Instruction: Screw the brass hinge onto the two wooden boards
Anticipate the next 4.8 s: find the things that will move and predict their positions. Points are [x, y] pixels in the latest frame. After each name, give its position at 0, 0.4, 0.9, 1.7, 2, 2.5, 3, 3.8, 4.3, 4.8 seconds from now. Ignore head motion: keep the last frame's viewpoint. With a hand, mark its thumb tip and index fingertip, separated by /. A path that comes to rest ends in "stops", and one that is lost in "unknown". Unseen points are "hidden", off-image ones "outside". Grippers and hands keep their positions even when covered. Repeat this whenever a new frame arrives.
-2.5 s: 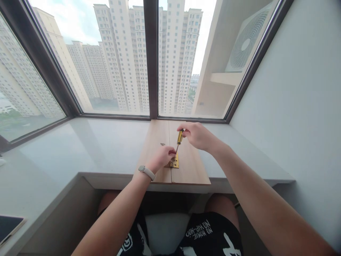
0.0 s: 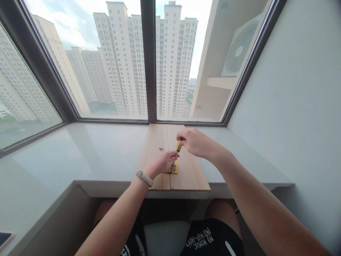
left hand: [177, 157]/[180, 158] [177, 157]/[179, 160] [175, 159]/[177, 161] [176, 160]/[177, 161] [175, 159]/[177, 162] [175, 161]/[177, 161] [174, 160]/[176, 161] [177, 173]/[173, 156] stops
right hand: [182, 141]/[179, 143] [176, 139]/[187, 142] [179, 141]/[178, 143] [178, 138]/[184, 141] [183, 141]/[182, 143] [176, 138]/[186, 145] [178, 143]/[177, 143] [179, 133]/[177, 145] [173, 132]/[175, 144] [190, 131]/[180, 136]

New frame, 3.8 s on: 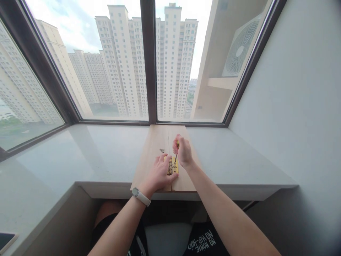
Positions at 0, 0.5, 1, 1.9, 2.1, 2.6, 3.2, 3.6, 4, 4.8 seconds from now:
left hand: [177, 174]/[173, 157] [177, 174]/[173, 159] [176, 174]/[173, 158] [175, 173]/[171, 155] [175, 173]/[170, 155] [167, 171]/[164, 154] [168, 172]/[165, 156] [171, 173]/[166, 154] stops
right hand: [178, 134]/[177, 146] [173, 133]/[175, 145] [190, 132]/[180, 137] [187, 135]/[185, 137] [183, 136]/[185, 138] [186, 138]/[180, 139] [185, 138]/[180, 139] [183, 138]/[178, 139] [182, 136]/[178, 138] [184, 137]/[183, 139]

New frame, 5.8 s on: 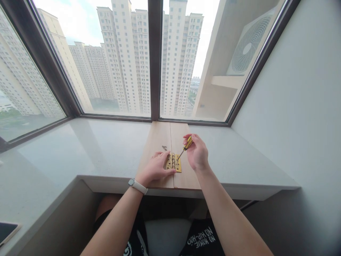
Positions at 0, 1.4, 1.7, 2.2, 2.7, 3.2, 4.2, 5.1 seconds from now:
right hand: [194, 135]/[189, 137] [190, 135]/[189, 136] [192, 135]/[188, 136] [190, 135]/[191, 138] [189, 136]/[191, 138] [192, 134]/[189, 137] [189, 135]/[189, 138] [185, 140]/[186, 141]

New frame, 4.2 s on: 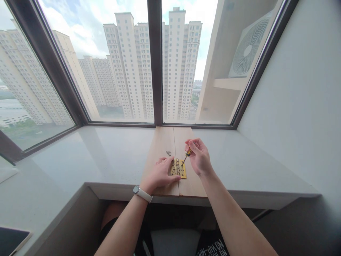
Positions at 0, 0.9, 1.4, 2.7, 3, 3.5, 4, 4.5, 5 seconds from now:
right hand: [191, 142]/[192, 144] [188, 146]/[189, 147] [193, 147]/[194, 149] [191, 150]/[195, 150] [194, 151]/[193, 152] [193, 154]/[196, 152] [190, 152]/[192, 153] [190, 153]/[191, 154] [191, 155]/[191, 151]

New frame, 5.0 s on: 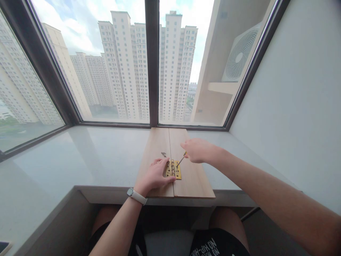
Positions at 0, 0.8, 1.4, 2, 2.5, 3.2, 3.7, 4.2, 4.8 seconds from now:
yellow and black screwdriver: [185, 155] [185, 155] [183, 157] [184, 156] [185, 157] [183, 156] [184, 157] [183, 156] [195, 157]
right hand: [186, 156]/[187, 152] [188, 157]/[186, 153] [184, 154]/[188, 154] [185, 155]/[188, 157] [187, 154]/[187, 155] [186, 155]/[189, 157] [185, 154]/[186, 151] [184, 155]/[186, 156] [196, 158]/[196, 158]

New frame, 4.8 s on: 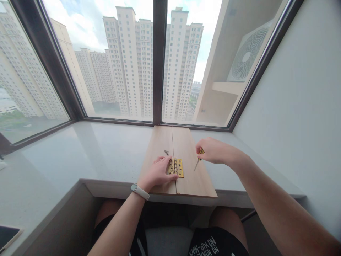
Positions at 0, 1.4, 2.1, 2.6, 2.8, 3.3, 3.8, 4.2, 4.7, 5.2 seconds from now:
yellow and black screwdriver: [200, 156] [203, 161] [201, 161] [201, 161] [200, 162] [193, 151] [181, 154] [180, 152] [176, 151] [176, 150]
small metal screw: hidden [167, 154] [174, 166] stops
left hand: [178, 177]/[174, 157] [168, 155]/[170, 155] [173, 166]/[175, 166] [174, 167]/[176, 169] [173, 167]/[176, 170] [172, 168]/[174, 167] [172, 168]/[174, 168] [172, 168]/[175, 168] stops
right hand: [201, 157]/[200, 158] [203, 161]/[203, 163] [201, 161]/[202, 162] [200, 160]/[201, 163] [201, 161]/[201, 163] [194, 151]/[195, 144] [182, 154]/[181, 146] [181, 154]/[179, 145] [178, 146]/[171, 140] [172, 148]/[174, 145]

